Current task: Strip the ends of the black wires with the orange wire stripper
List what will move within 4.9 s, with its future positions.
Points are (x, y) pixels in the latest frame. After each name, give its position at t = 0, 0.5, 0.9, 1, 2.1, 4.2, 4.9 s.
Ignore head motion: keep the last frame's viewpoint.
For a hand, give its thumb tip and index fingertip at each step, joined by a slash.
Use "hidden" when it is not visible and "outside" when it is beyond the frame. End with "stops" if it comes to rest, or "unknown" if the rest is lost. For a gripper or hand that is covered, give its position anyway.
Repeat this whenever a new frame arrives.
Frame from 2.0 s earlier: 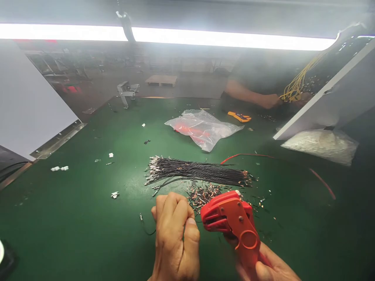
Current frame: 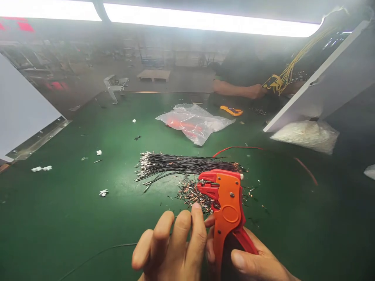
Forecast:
orange and red wire stripper: (229, 211) (229, 214) (224, 212) (223, 212) (224, 213) (251, 200) (264, 189)
black wire with metal terminal: (120, 246) (129, 252) (132, 259) (135, 260) hidden (224, 214) (229, 193)
left hand: (191, 226)/(197, 208) (195, 229)/(201, 211) (199, 229)/(209, 220) (197, 228)/(209, 221) unknown
right hand: (238, 260)/(207, 228) (233, 264)/(211, 244) (232, 261)/(198, 243) (231, 261)/(198, 245) (236, 255)/(214, 258) (237, 222)/(230, 217) (245, 209)/(238, 208)

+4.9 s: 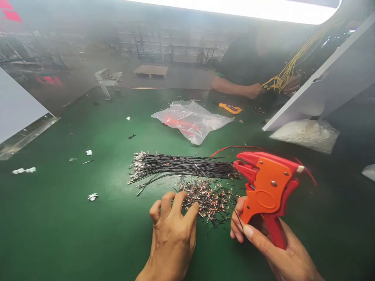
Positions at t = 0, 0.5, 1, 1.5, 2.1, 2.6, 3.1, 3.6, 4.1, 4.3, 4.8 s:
orange and red wire stripper: (267, 195) (265, 200) (233, 208) (246, 193) (235, 207) (246, 197) (237, 199) (231, 219) (231, 226) (239, 224) (248, 232)
black wire with metal terminal: (229, 199) (226, 207) (198, 214) (181, 207) (188, 210) (186, 214) (185, 214) (136, 187) (153, 187) (178, 207) (184, 203)
left hand: (191, 209)/(199, 206) (216, 233)/(218, 235) (209, 220)/(202, 227) (177, 199)/(175, 207) (192, 204)/(184, 214) (210, 228)/(211, 236) (208, 226)/(211, 237) (157, 184)/(155, 202) (158, 183)/(159, 198) (183, 201)/(180, 211) (198, 211)/(194, 218)
right hand: (245, 218)/(238, 215) (244, 228)/(236, 222) (236, 259)/(220, 244) (242, 235)/(224, 213) (226, 253)/(214, 230) (236, 235)/(226, 218) (232, 235)/(220, 220) outside/(217, 255) outside/(214, 255) outside/(205, 235) outside/(212, 262)

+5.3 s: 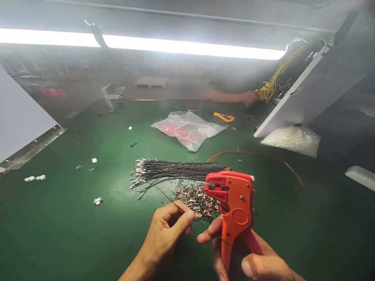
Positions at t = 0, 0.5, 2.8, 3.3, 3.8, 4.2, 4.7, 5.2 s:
orange and red wire stripper: (238, 214) (235, 204) (229, 228) (224, 230) (222, 236) (220, 235) (219, 240) (219, 239)
black wire with metal terminal: (178, 207) (157, 222) (143, 245) (131, 254) (129, 257) (126, 259) (119, 255) (120, 256)
left hand: (196, 211)/(192, 224) (192, 214)/(194, 231) (179, 214)/(185, 225) (166, 216)/(170, 241) (169, 220)/(165, 249) (166, 223)/(161, 250) (166, 223)/(155, 249) (167, 221)/(157, 247)
right hand: (246, 272)/(212, 232) (242, 256)/(211, 221) outside/(212, 253) outside/(202, 248) outside/(204, 266) outside/(207, 268) outside/(201, 266) outside/(207, 267)

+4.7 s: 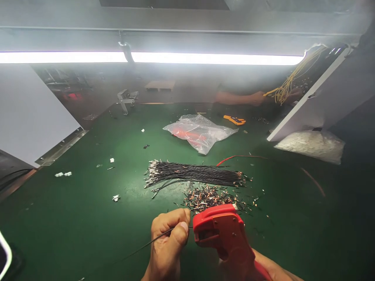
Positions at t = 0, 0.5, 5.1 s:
black wire with metal terminal: (144, 247) (144, 248) (157, 221)
left hand: (185, 222)/(174, 244) (185, 220)/(175, 243) (192, 201)/(187, 223)

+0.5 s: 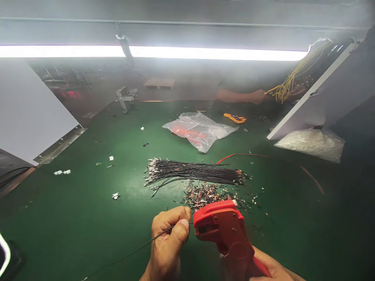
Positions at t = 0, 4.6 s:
black wire with metal terminal: (144, 246) (156, 219)
left hand: (185, 218)/(175, 241) (191, 199)/(186, 221)

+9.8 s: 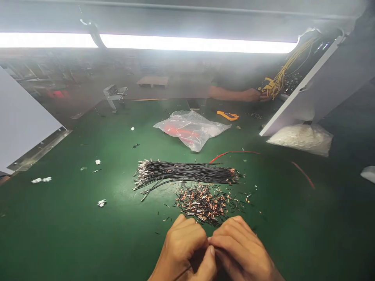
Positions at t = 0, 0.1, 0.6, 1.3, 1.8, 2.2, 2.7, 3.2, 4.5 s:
black wire with metal terminal: (190, 264) (171, 255) (176, 275) (161, 249) (162, 254) (168, 264) (217, 232) (217, 231) (200, 223)
left hand: (208, 243)/(199, 259) (209, 241)/(202, 257) (204, 236)/(205, 253) (206, 229)/(208, 239) (206, 231)/(214, 228) (206, 235)/(217, 230) (206, 238)/(214, 250) (206, 238)/(210, 253) (197, 228)/(204, 242)
right hand: (220, 249)/(211, 249) (219, 247)/(212, 249) (225, 233)/(218, 239) (227, 225)/(221, 228) (229, 224)/(222, 223) (229, 222)/(223, 226) (229, 226)/(224, 232) (228, 230)/(226, 237) (228, 220)/(220, 221)

